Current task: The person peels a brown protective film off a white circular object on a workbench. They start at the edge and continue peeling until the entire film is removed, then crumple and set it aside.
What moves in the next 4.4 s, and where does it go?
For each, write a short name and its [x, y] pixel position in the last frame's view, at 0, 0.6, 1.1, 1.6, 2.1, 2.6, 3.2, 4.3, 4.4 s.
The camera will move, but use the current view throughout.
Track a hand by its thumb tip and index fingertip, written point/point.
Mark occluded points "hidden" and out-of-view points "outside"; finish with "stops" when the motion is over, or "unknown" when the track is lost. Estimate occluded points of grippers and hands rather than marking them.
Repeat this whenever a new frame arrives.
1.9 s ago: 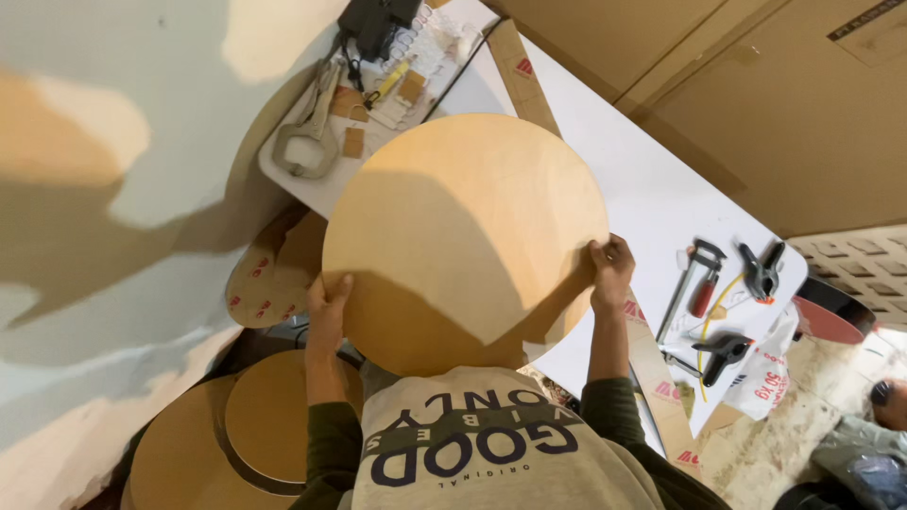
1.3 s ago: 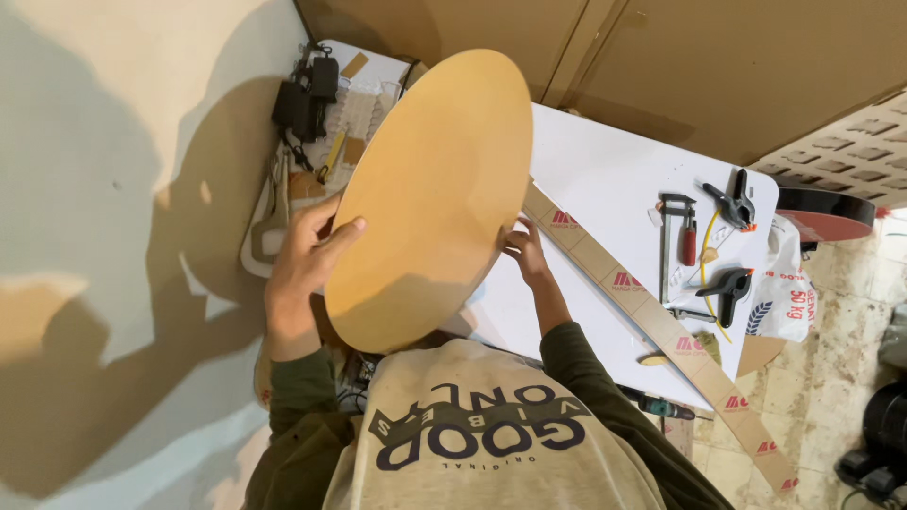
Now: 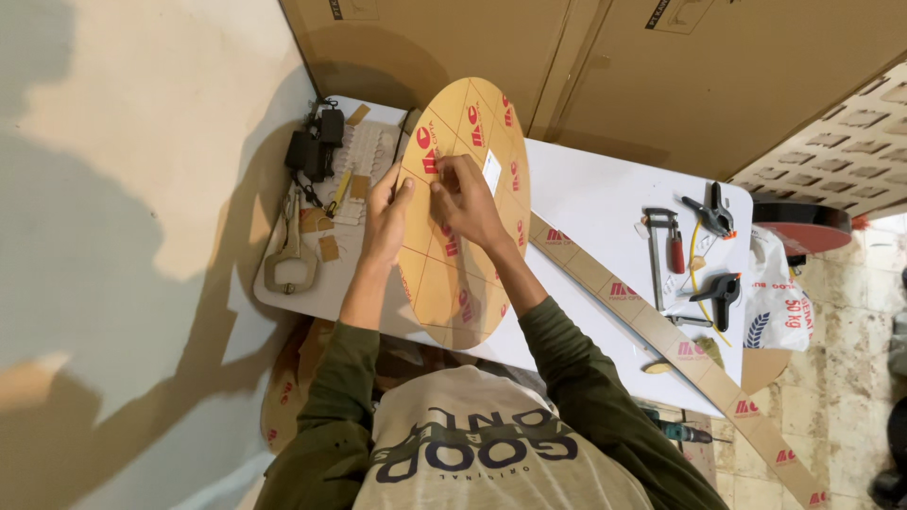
white circular panel with brown covering: [462, 213] [488, 199] [473, 193] [471, 193] [470, 191] [472, 195] stops
brown protective film with red logos: [462, 213] [488, 199] [472, 192] [469, 191] [471, 191] [474, 195] stops
left hand: [412, 183]/[411, 156] [444, 184]/[433, 147] [423, 180]/[414, 142] [417, 182]/[407, 142] [423, 188]/[416, 139] [427, 187]/[436, 160] [429, 185]/[424, 133] [433, 176]/[446, 152] [433, 178]/[444, 148]
right hand: [433, 186]/[438, 169] [440, 167]/[442, 165] [414, 152]/[418, 151] [407, 146]/[410, 154] [411, 154]/[416, 160] [410, 163]/[415, 167] [413, 155]/[421, 161] [422, 151]/[431, 159] [420, 154]/[430, 161]

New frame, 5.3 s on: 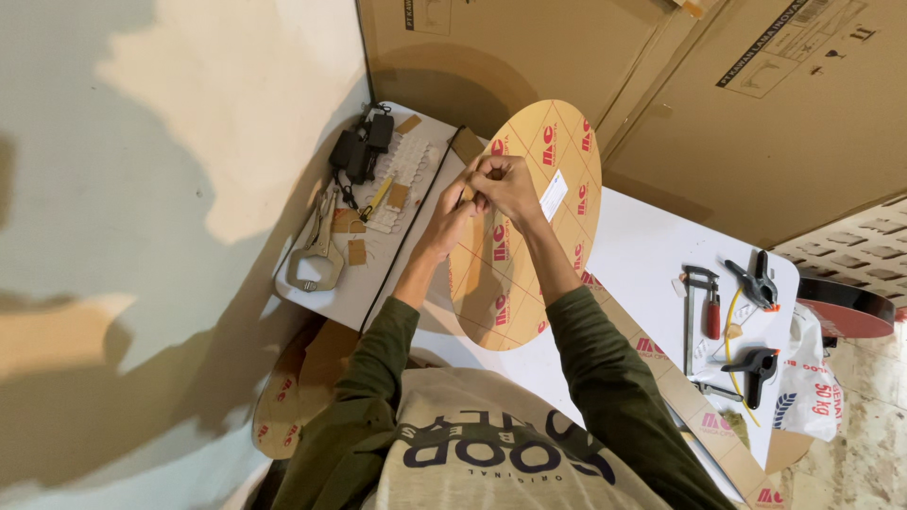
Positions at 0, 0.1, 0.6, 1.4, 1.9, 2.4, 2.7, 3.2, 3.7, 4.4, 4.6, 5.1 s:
left hand: [478, 208]/[483, 151] [476, 213]/[482, 153] [482, 206]/[485, 146] [473, 210]/[476, 159] [483, 211]/[487, 155] [477, 199]/[485, 157] [480, 209]/[489, 154] [480, 190]/[486, 144] [483, 188]/[488, 151] [487, 206]/[494, 150] [480, 211]/[489, 152] [477, 211]/[483, 153]
right hand: [468, 178]/[475, 187] [476, 176]/[481, 186] [475, 169]/[483, 178] [475, 174]/[480, 177] [474, 177]/[478, 172] [478, 183]/[484, 178] [479, 179]/[485, 174] [471, 174]/[475, 167] [477, 181]/[480, 178] [479, 173]/[491, 171] [476, 172]/[480, 176] [497, 164]/[493, 178]

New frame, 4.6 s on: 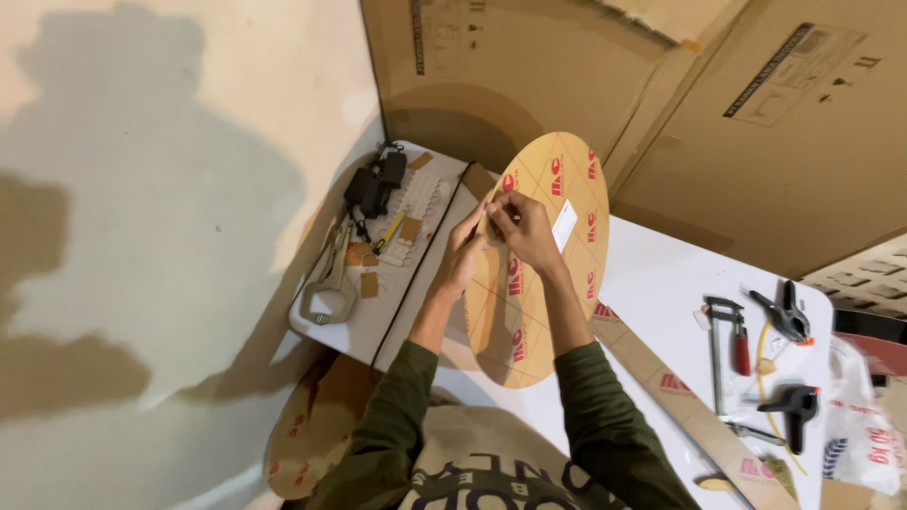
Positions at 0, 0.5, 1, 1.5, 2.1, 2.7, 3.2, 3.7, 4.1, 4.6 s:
white circular panel with brown covering: [536, 259] [534, 257] [528, 273] [529, 274] [539, 258] [533, 261] [534, 258] [530, 267] [541, 234] [540, 230]
brown protective film with red logos: [536, 259] [534, 257] [528, 273] [529, 274] [540, 258] [534, 261] [537, 258] [533, 268] [544, 234] [544, 231]
left hand: [486, 246]/[494, 189] [483, 246]/[488, 190] [475, 212]/[481, 220] [482, 216]/[489, 201] [478, 198]/[480, 194] [483, 210]/[487, 222] [480, 207]/[487, 219] [494, 195]/[489, 205] [490, 210]/[485, 235] [493, 171]/[496, 179]
right hand: [482, 208]/[485, 212] [502, 200]/[499, 214] [481, 208]/[483, 218] [474, 201]/[480, 211] [500, 200]/[496, 210] [478, 196]/[481, 200] [502, 195]/[501, 205] [504, 207]/[507, 214] [481, 175]/[498, 180] [495, 176]/[493, 188]

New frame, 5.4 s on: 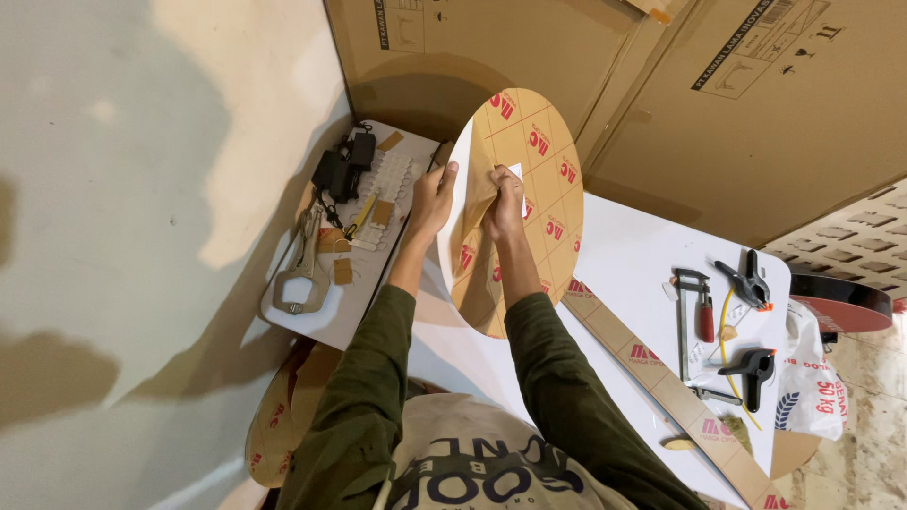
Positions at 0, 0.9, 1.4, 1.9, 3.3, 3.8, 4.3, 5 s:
white circular panel with brown covering: [510, 214] [510, 215] [502, 234] [514, 220] [505, 229] [504, 236] [501, 237] [497, 243]
brown protective film with red logos: [517, 214] [519, 215] [511, 234] [520, 220] [516, 229] [514, 236] [511, 237] [507, 243]
left hand: [451, 167]/[458, 192] [448, 163]/[458, 189] [454, 169]/[452, 182] [466, 173]/[460, 201] [475, 164]/[454, 152] [471, 179]/[451, 205] [456, 190]/[441, 219] [451, 199]/[434, 230]
right hand: [491, 175]/[492, 182] [518, 186]/[513, 179] [499, 163]/[488, 172] [466, 153]/[475, 151] [503, 178]/[503, 185] [458, 163]/[483, 159] [475, 172]/[480, 184] [492, 180]/[494, 192]

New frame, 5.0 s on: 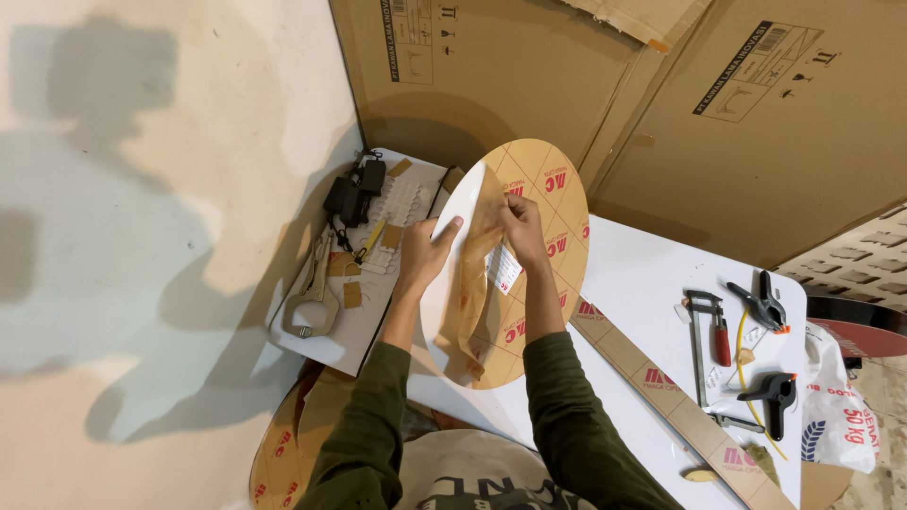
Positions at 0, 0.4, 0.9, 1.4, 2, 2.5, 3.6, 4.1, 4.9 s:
white circular panel with brown covering: [505, 264] [512, 267] [509, 270] [508, 276] [518, 278] [522, 287] [547, 232] [539, 224] [528, 233]
brown protective film with red logos: [514, 264] [521, 267] [519, 271] [517, 277] [525, 278] [531, 286] [550, 232] [545, 223] [536, 232]
left hand: [459, 220]/[443, 250] [475, 221]/[461, 256] [472, 229]/[457, 241] [484, 198]/[472, 209] [500, 206]/[492, 209] [496, 214]/[487, 217] [513, 221]/[518, 230] [496, 210]/[498, 231] [485, 210]/[481, 214]
right hand: [499, 202]/[501, 214] [493, 174]/[499, 167] [501, 199]/[502, 182] [486, 190]/[492, 167] [498, 180]/[506, 174] [500, 186]/[500, 181] [507, 182]/[506, 187] [506, 170]/[508, 179] [503, 184]/[503, 190]

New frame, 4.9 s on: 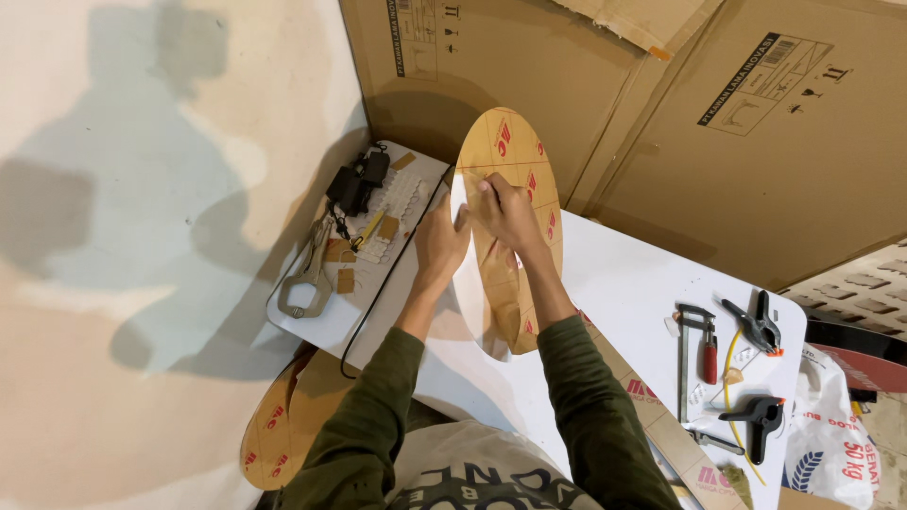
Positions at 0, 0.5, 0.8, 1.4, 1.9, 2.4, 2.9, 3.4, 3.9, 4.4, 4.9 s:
white circular panel with brown covering: [506, 232] [508, 227] [506, 231] [504, 231] [508, 232] [505, 236] [515, 230] [515, 230] [526, 233] [534, 234] [527, 237]
brown protective film with red logos: [514, 232] [515, 227] [514, 230] [513, 230] [516, 232] [514, 236] [525, 230] [525, 230] [537, 233] stops
left hand: [464, 208]/[462, 211] [473, 212]/[462, 207] [476, 212]/[463, 211] [471, 214]/[463, 215] [470, 217]/[465, 217] [469, 221]/[463, 222] [477, 216]/[472, 209] [471, 213]/[470, 208] [477, 227]/[477, 220] [492, 230]/[492, 224] [485, 236]/[485, 225]
right hand: [484, 183]/[485, 189] [461, 181]/[469, 171] [466, 184]/[467, 175] [507, 158]/[513, 149] [454, 182]/[466, 176] [460, 174]/[464, 177] [487, 170]/[485, 174] [499, 168]/[497, 172] [532, 183]/[528, 188] [492, 191]/[507, 171] [492, 180]/[498, 181]

